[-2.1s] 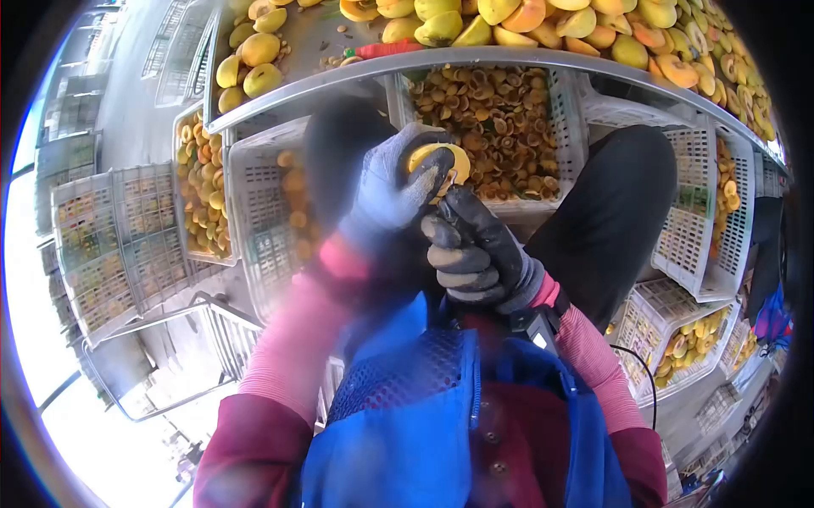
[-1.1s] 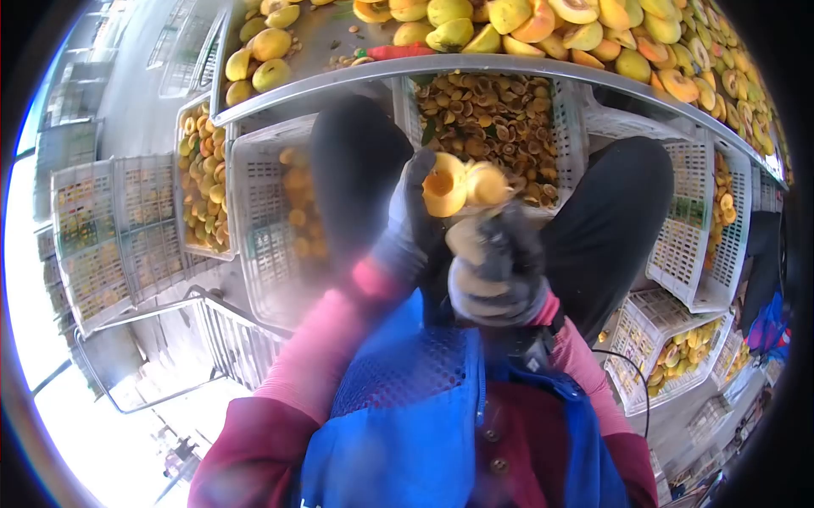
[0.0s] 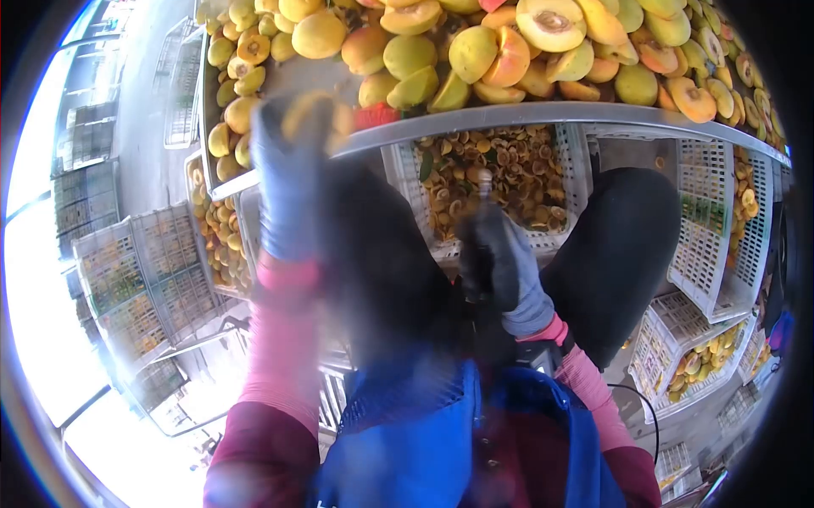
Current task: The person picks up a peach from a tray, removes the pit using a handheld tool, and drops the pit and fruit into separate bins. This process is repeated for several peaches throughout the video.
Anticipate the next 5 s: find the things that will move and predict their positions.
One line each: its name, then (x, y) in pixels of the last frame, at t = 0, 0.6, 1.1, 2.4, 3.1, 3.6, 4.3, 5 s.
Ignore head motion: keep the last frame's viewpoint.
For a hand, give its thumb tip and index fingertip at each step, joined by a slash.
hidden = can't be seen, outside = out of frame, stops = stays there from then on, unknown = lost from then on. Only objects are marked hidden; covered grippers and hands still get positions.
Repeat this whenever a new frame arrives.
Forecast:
black-handled pitting tool: (485, 216) (434, 249) (439, 261) (449, 267) (486, 265) (483, 244) (449, 207) (336, 113)
red-handled pitting tool: (374, 117) (374, 117) (374, 117) (374, 117) (374, 117) (374, 117) (361, 157) (359, 278)
yellow peach half: (318, 122) (410, 236) (423, 245) (439, 252) (339, 253) hidden hidden hidden
yellow peach half: hidden (307, 102) (307, 102) (307, 102) (307, 102) (328, 90) (291, 190) (259, 257)
left hand: (326, 105)/(306, 90) (420, 245)/(385, 204) (422, 251)/(407, 211) (420, 243)/(437, 225) (347, 256)/(309, 231) (328, 80)/(321, 75) (292, 173)/(274, 155) (280, 248)/(238, 208)
right hand: (488, 210)/(465, 229) (430, 277)/(416, 251) (435, 285)/(426, 259) (445, 291)/(437, 302) (493, 253)/(475, 299) (484, 218)/(462, 246) (436, 221)/(433, 200) (344, 316)/(341, 294)

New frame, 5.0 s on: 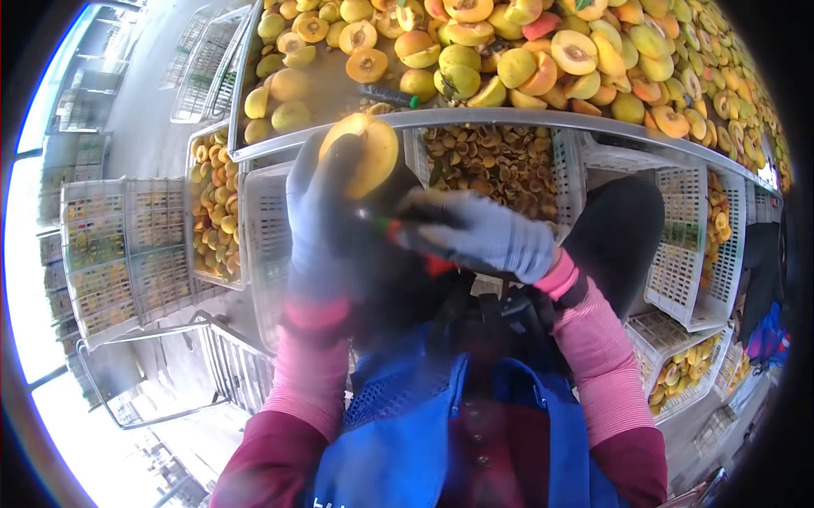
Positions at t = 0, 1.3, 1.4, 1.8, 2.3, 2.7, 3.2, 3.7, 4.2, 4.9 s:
red-handled pitting tool: (401, 232) (494, 244) (490, 244) (485, 253) (486, 271) (486, 275) (511, 273) (490, 246) (522, 195) (482, 227)
yellow peach half: (360, 154) (471, 212) (467, 213) (486, 219) (475, 221) (473, 227) (455, 218) hidden hidden hidden
yellow peach half: (366, 65) (366, 65) (366, 65) (366, 65) (366, 65) (366, 65) (366, 65) (366, 65) (440, 109) (467, 188)
left hand: (366, 163)/(332, 119) (469, 221)/(446, 180) (465, 224)/(448, 184) (474, 207)/(476, 191) (470, 210)/(470, 196) (468, 216)/(472, 207) (459, 210)/(462, 204) (340, 139)/(317, 130) (447, 110)/(443, 85) (435, 176)/(448, 175)
right hand: (413, 239)/(403, 227) (493, 255)/(503, 241) (487, 254)/(500, 243) (488, 261)/(480, 253) (493, 241)/(484, 281) (486, 247)/(480, 283) (514, 242)/(504, 282) (497, 221)/(487, 241) (525, 172)/(506, 179) (479, 237)/(495, 206)

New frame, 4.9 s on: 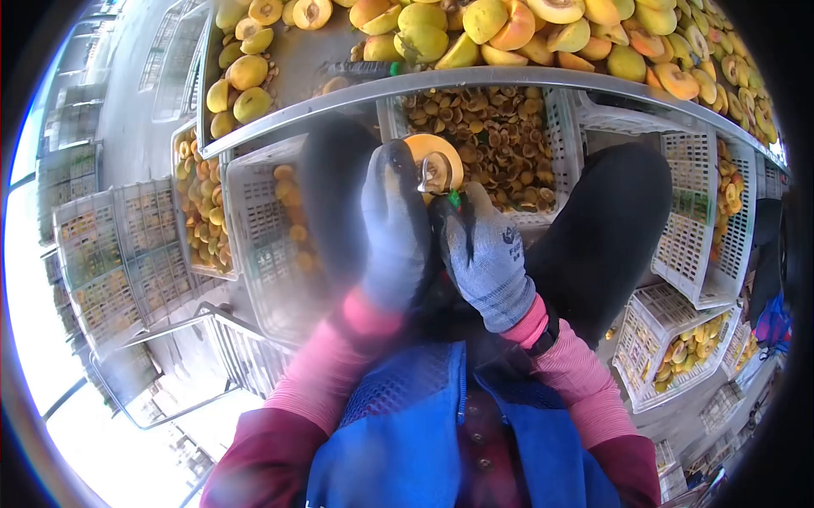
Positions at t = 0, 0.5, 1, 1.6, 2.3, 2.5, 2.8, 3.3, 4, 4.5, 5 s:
red-handled pitting tool: (455, 207) (465, 219) (465, 225) (488, 204) (468, 223) (465, 226) (470, 225) (465, 222) (456, 249) (456, 254) (472, 228)
yellow peach half: (431, 165) (444, 177) (447, 188) (452, 164) (439, 182) (438, 186) (440, 181) (443, 188) (438, 193) (447, 201) hidden
left hand: (387, 155)/(407, 152) (428, 174)/(426, 154) (439, 175)/(440, 157) (438, 159)/(439, 134) (426, 178)/(426, 164) (428, 180)/(429, 171) (435, 181)/(426, 166) (434, 168)/(443, 156) (413, 165)/(439, 167) (443, 190)/(446, 181) (250, 160)/(236, 151)
right hand: (444, 223)/(462, 185) (451, 226)/(462, 211) (450, 237)/(447, 221) (469, 213)/(474, 185) (455, 228)/(474, 218) (450, 232)/(468, 221) (452, 228)/(470, 220) (449, 231)/(451, 221) (456, 219)/(446, 256) (457, 222)/(452, 263) (475, 203)/(464, 235)

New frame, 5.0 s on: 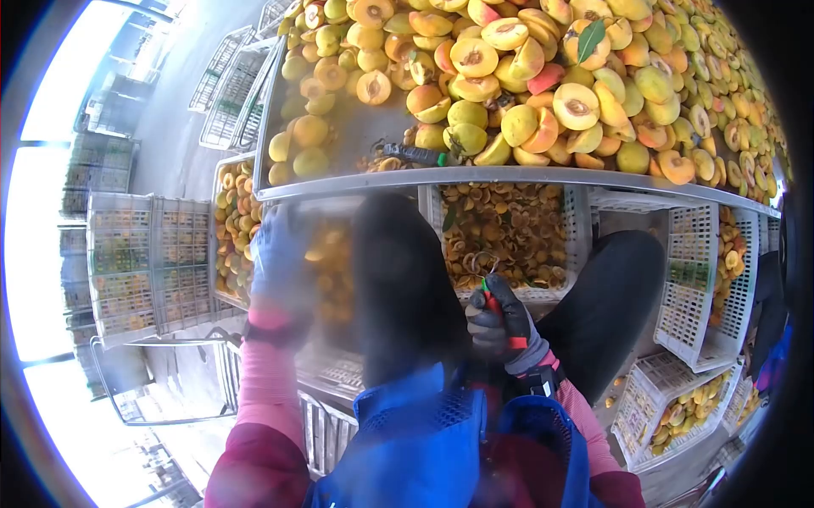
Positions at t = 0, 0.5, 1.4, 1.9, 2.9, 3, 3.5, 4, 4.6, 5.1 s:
red-handled pitting tool: (491, 300) (499, 279) (471, 297) (476, 327) (508, 284) (513, 279) (522, 262) (491, 293) (494, 300) (495, 319)
yellow peach half: (373, 88) (396, 107) (452, 264) (468, 266) hidden hidden hidden hidden hidden hidden
greenish-yellow peach half: (464, 138) (464, 138) (464, 138) (464, 138) (456, 129) (442, 138) (479, 251) (476, 257) (484, 273) (485, 270)
left hand: (313, 216)/(299, 205) (411, 121)/(392, 96) (438, 258)/(448, 249) (471, 261)/(473, 248) (468, 140)/(441, 112) (454, 146)/(437, 119) (464, 236)/(477, 229) (470, 260)/(459, 236) (482, 261)/(488, 249) (462, 244)/(479, 245)
right hand: (495, 280)/(485, 305) (498, 254)/(486, 265) (461, 302)/(472, 284) (479, 297)/(459, 324) (519, 255)/(495, 276) (525, 249)/(501, 267) (508, 256)/(503, 244) (483, 299)/(497, 272) (483, 304)/(480, 291) (500, 291)/(486, 320)

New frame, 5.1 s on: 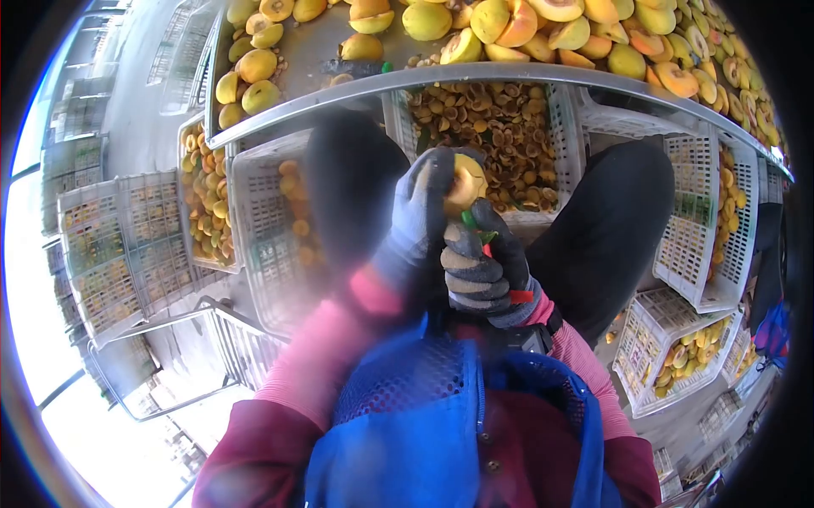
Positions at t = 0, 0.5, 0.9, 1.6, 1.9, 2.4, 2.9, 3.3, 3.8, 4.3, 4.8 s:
red-handled pitting tool: (480, 239) (474, 208) (492, 191) (506, 198) (538, 175) (538, 164) (530, 160) (485, 205) (485, 215) (489, 245) (497, 225)
orange-yellow peach half: (361, 48) (361, 48) (404, 41) (526, 159) (526, 150) (527, 123) (473, 161) (464, 167) (472, 174) (477, 177) (379, 167)
left hand: (430, 150)/(452, 152) (350, 51)/(313, 53) (345, 51)/(342, 33) (523, 173)/(510, 152) (520, 180)/(525, 163) (538, 121)/(537, 112) (470, 157)/(472, 146) (448, 172)/(443, 146) (451, 170)/(459, 154) (478, 172)/(474, 157) (386, 173)/(356, 146)
right hand: (482, 204)/(467, 239) (482, 174)/(462, 204) (500, 146)/(471, 174) (499, 196)/(487, 183) (536, 167)/(522, 168) (532, 154)/(515, 155) (507, 162)/(511, 146) (477, 213)/(491, 184) (474, 225)/(485, 195) (497, 212)/(460, 235) (503, 194)/(493, 229)

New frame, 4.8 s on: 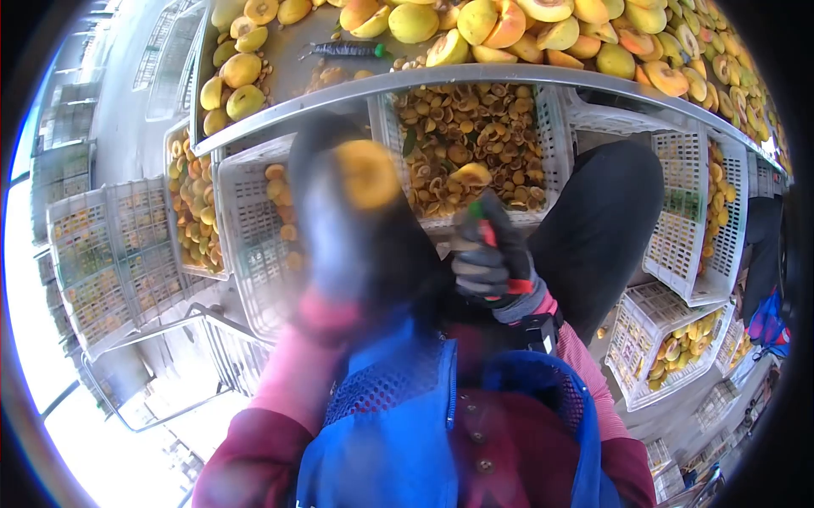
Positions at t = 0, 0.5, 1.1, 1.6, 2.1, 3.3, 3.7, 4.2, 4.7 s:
red-handled pitting tool: (486, 230) (487, 217) (481, 206) (475, 154) (466, 195) (470, 246) (481, 257) (474, 195) (485, 183)
orange peach half: (357, 13) (357, 13) (333, 12) (435, 138) (438, 166) (446, 193) (423, 208) (414, 207) hidden
left hand: (372, 180)/(342, 153) (382, 59)/(381, 35) (343, 17)/(330, 11) (429, 142)/(418, 109) (433, 170)/(411, 124) (446, 177)/(445, 169) (402, 180)/(426, 182) (400, 218)/(371, 171) (403, 48)/(377, 14)
right hand: (491, 198)/(481, 234) (489, 183)/(482, 208) (488, 175)/(469, 199) (446, 156)/(450, 132) (456, 203)/(474, 196) (467, 214)/(462, 254) (474, 215)/(467, 256) (440, 200)/(466, 174) (473, 181)/(469, 171)

